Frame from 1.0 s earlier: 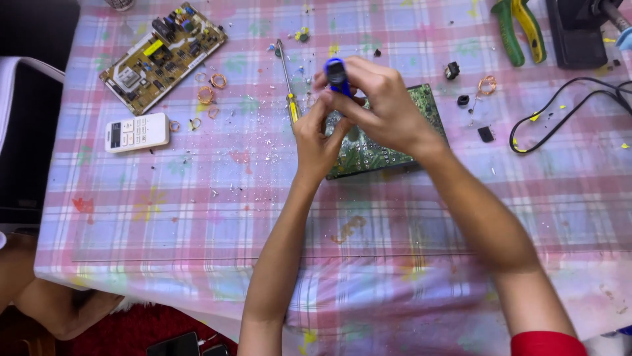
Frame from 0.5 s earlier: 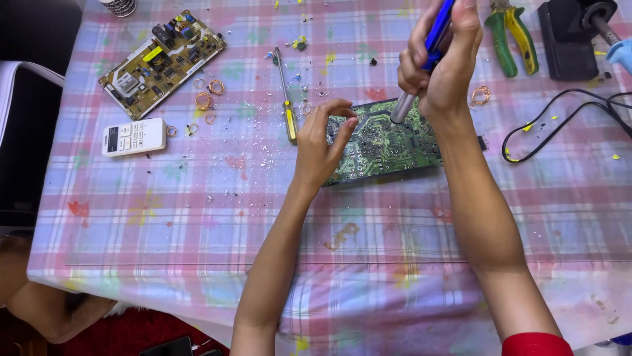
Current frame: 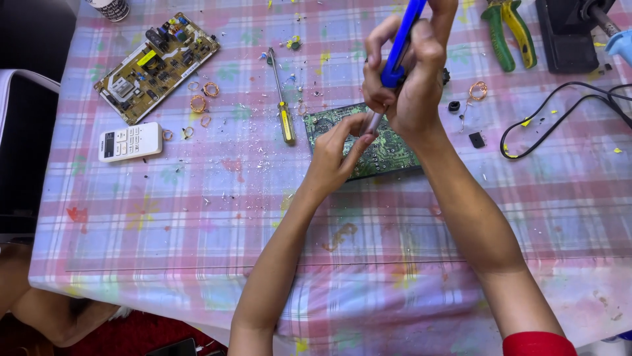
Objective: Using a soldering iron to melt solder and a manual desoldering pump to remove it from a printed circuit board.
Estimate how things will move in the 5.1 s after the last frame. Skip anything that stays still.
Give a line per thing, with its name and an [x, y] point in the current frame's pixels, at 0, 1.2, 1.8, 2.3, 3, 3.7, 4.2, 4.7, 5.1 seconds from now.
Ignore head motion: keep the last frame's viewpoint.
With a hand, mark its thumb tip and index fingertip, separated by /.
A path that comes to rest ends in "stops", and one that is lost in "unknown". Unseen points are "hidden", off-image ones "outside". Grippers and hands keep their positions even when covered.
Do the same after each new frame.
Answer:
blue and silver desoldering pump: [393, 75] [358, 92] [263, 117] [322, 105] [313, 115] [318, 117] stops
light blue soldering iron: [619, 43] [619, 43] [619, 43] [627, 49] [442, 99] [403, 133] [400, 131] [406, 125] [415, 118]
left hand: [370, 137]/[370, 120] [359, 137]/[358, 140] [315, 108]/[306, 101] [346, 118]/[343, 106] [330, 114]/[319, 104] [335, 115]/[322, 106] stops
right hand: [414, 25]/outside [355, 66]/[337, 42] [557, 80]/[559, 86] outside [515, 57]/[521, 52] [486, 88]/[488, 96] [483, 89]/[484, 95] [488, 83]/[487, 92] [492, 78]/[488, 90]

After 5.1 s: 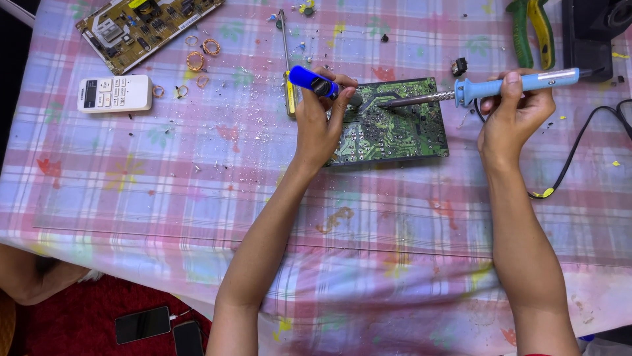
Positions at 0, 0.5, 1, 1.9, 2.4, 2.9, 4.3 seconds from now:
light blue soldering iron: [471, 91] [470, 87] [473, 84] [481, 86] [488, 88] [476, 88] [475, 90]
right hand: [516, 71]/[507, 83] [504, 64]/[505, 72] [503, 63]/[501, 78] [505, 63]/[507, 77] [506, 65]/[506, 77] [512, 69]/[508, 85] [516, 69]/[511, 82]

